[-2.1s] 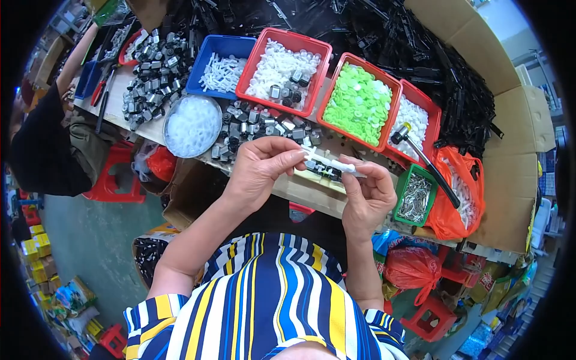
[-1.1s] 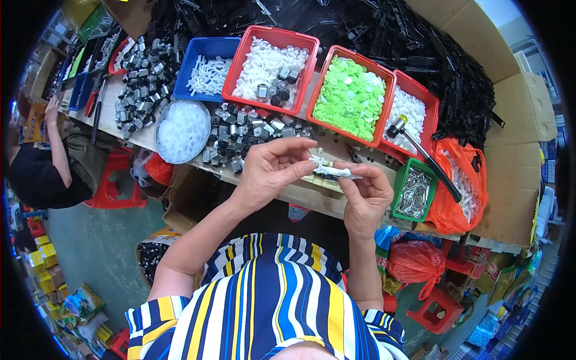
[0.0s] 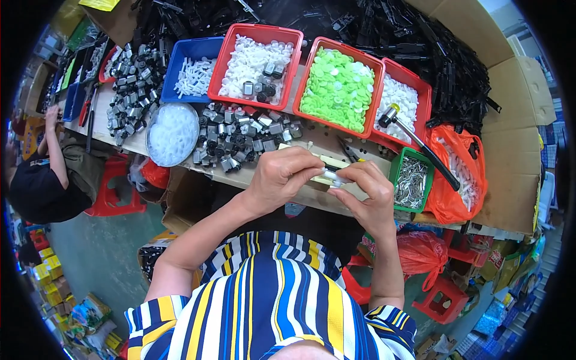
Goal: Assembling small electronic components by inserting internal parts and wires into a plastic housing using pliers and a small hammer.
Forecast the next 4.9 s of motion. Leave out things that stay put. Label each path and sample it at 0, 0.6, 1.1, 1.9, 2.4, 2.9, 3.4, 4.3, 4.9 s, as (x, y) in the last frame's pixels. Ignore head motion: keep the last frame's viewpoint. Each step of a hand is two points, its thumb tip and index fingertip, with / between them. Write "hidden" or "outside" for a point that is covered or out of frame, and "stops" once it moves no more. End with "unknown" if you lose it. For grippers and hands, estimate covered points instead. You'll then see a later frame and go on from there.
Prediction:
small hammer with yellow and black head: (421, 146) (421, 146) (421, 146) (421, 146) (421, 146) (421, 146) (421, 146) (421, 146) (402, 155)
black plastic housing cover: hidden hidden hidden hidden hidden (353, 169) (311, 165) stops
left hand: (318, 170)/(319, 164) (311, 171)/(313, 159) (318, 171)/(319, 164) (317, 170)/(320, 162) (315, 171)/(317, 163) (341, 168)/(344, 148) (290, 145)/(291, 131) (308, 178)/(314, 167) (305, 180)/(313, 165)
right hand: (333, 191)/(342, 173) (342, 186)/(349, 169) (338, 183)/(344, 169) (348, 180)/(352, 168) (459, 125)/(457, 118) (369, 171)/(366, 157) (327, 180)/(330, 160) (363, 152)/(368, 134) (398, 164)/(403, 154)

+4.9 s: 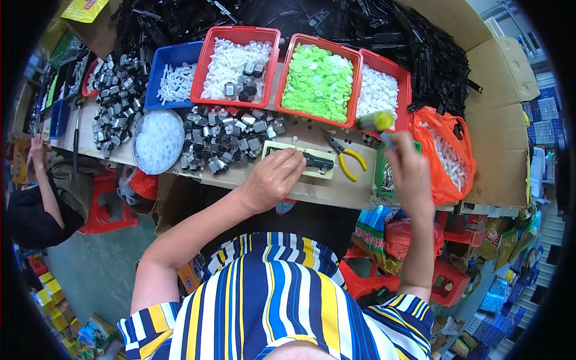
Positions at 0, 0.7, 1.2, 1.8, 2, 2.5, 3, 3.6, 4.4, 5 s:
small hammer with yellow and black head: (389, 142) (365, 182) (360, 171) (338, 171) (360, 172) (367, 187) (368, 183) (430, 154) stops
yellow-handled pliers: (343, 153) (343, 153) (343, 153) (343, 153) (343, 153) (343, 153) (343, 153) (343, 153) (361, 162) (341, 184)
black plastic housing cover: (306, 158) (306, 158) (306, 158) (306, 158) (306, 158) (306, 158) (306, 158) (306, 160) (293, 160) (303, 177)
black housing base with gears: hidden hidden hidden hidden hidden hidden hidden hidden (294, 164) (290, 187)
left hand: (294, 175)/(301, 159) (295, 175)/(304, 160) (300, 188)/(310, 171) (298, 187)/(306, 173) (285, 181)/(293, 168) (293, 178)/(303, 162) (293, 174)/(303, 162) (299, 170)/(308, 154) (300, 174)/(297, 152) (314, 179)/(307, 180)
right hand: (386, 151)/(390, 141) (350, 181)/(353, 159) (340, 168)/(338, 147) (325, 167)/(315, 145) (340, 169)/(342, 147) (356, 183)/(358, 163) (366, 180)/(368, 162) (428, 149)/(433, 138) (359, 180)/(357, 174) (345, 196)/(343, 191)

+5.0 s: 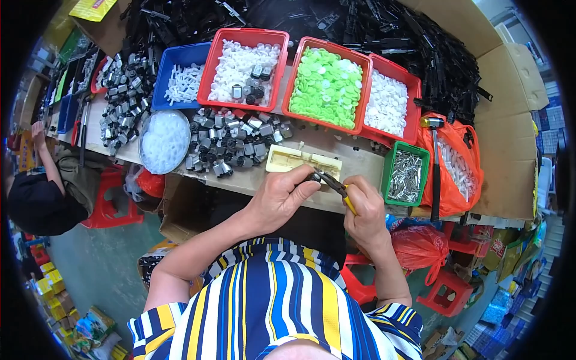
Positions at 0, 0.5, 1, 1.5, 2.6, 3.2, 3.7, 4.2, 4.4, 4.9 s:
yellow-handled pliers: (343, 192) (338, 199) (334, 200) (351, 166) (345, 159) stops
black plastic housing cover: (306, 183) (286, 212) (298, 189) hidden hidden hidden hidden hidden hidden hidden
black housing base with gears: (292, 193) (287, 216) hidden hidden hidden hidden hidden hidden hidden hidden
left hand: (317, 186)/(310, 186) (301, 188)/(310, 210) (307, 199)/(305, 187) (229, 213)/(221, 202) (213, 185)/(207, 179) (240, 178)/(238, 165) (242, 172)/(239, 157) (236, 173)/(237, 161) stops
right hand: (348, 203)/(347, 198) (342, 209)/(339, 202) (338, 212)/(333, 201) (354, 183)/(355, 169) (336, 13)/(332, 7) (317, 172)/(312, 163) (300, 172)/(297, 164) (273, 174)/(270, 159) (254, 173)/(247, 155) (290, 169)/(292, 151)

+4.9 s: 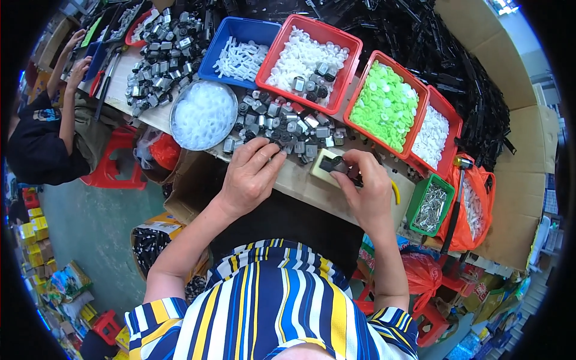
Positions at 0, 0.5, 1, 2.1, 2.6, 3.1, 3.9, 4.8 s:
small white crown gear: hidden hidden hidden hidden hidden hidden (301, 57) (345, 155)
left hand: (276, 165)/(283, 155) (303, 171)/(312, 160) (309, 173)/(317, 162) (312, 184)/(319, 169) (314, 175)/(329, 164) (311, 111)/(314, 106) (317, 60)/(316, 56) (337, 154)/(337, 146)
right hand: (335, 177)/(342, 160) (328, 172)/(336, 159) (331, 174)/(337, 161) (334, 182)/(341, 161) (429, 203)/(434, 196) (433, 200)/(435, 199) (427, 194)/(430, 193) (349, 166)/(354, 163)

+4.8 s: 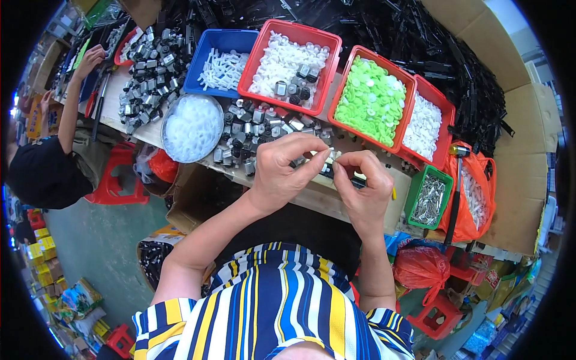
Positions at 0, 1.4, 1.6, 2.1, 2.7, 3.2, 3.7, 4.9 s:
small white crown gear: (331, 155) (331, 172) (331, 171) (330, 171) (329, 171) hidden hidden hidden
small green gear: hidden hidden hidden hidden hidden (364, 147) (358, 170) (335, 177)
left hand: (323, 155)/(322, 147) (324, 193)/(331, 177) (324, 193)/(330, 176) (327, 189)/(331, 176) (344, 102)/(346, 102) (362, 146)/(362, 142) (354, 171)/(355, 167) (324, 182)/(326, 174)
right hand: (337, 166)/(341, 162) (338, 173)/(342, 168) (337, 172)/(340, 167) (368, 177)/(371, 171) (429, 194)/(431, 192) (417, 186)/(421, 182) (362, 181)/(368, 176) (342, 179)/(346, 175)

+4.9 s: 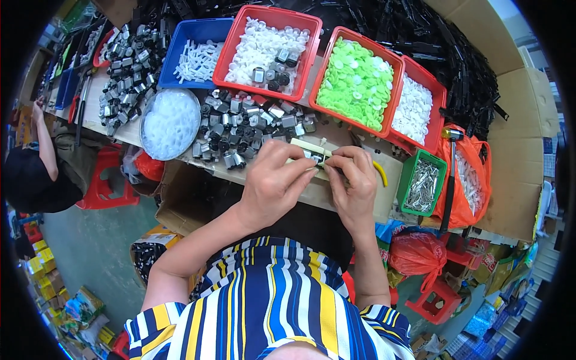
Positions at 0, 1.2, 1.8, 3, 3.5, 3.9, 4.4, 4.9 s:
small white gear: hidden hidden hidden (362, 149) (360, 154) (359, 159) (341, 169) (331, 162)
left hand: (309, 172)/(310, 162) (310, 177)/(318, 165) (399, 106)/(396, 104) (353, 156)/(354, 150) (349, 163)/(352, 156) (348, 171)/(353, 159) (342, 182)/(342, 164) (320, 181)/(321, 157)
right hand: (328, 168)/(332, 163) (355, 174)/(358, 159) (421, 180)/(423, 178) (366, 161)/(371, 156) (361, 161)/(367, 150) (360, 164)/(363, 158) (346, 174)/(351, 168) (336, 168)/(340, 165)

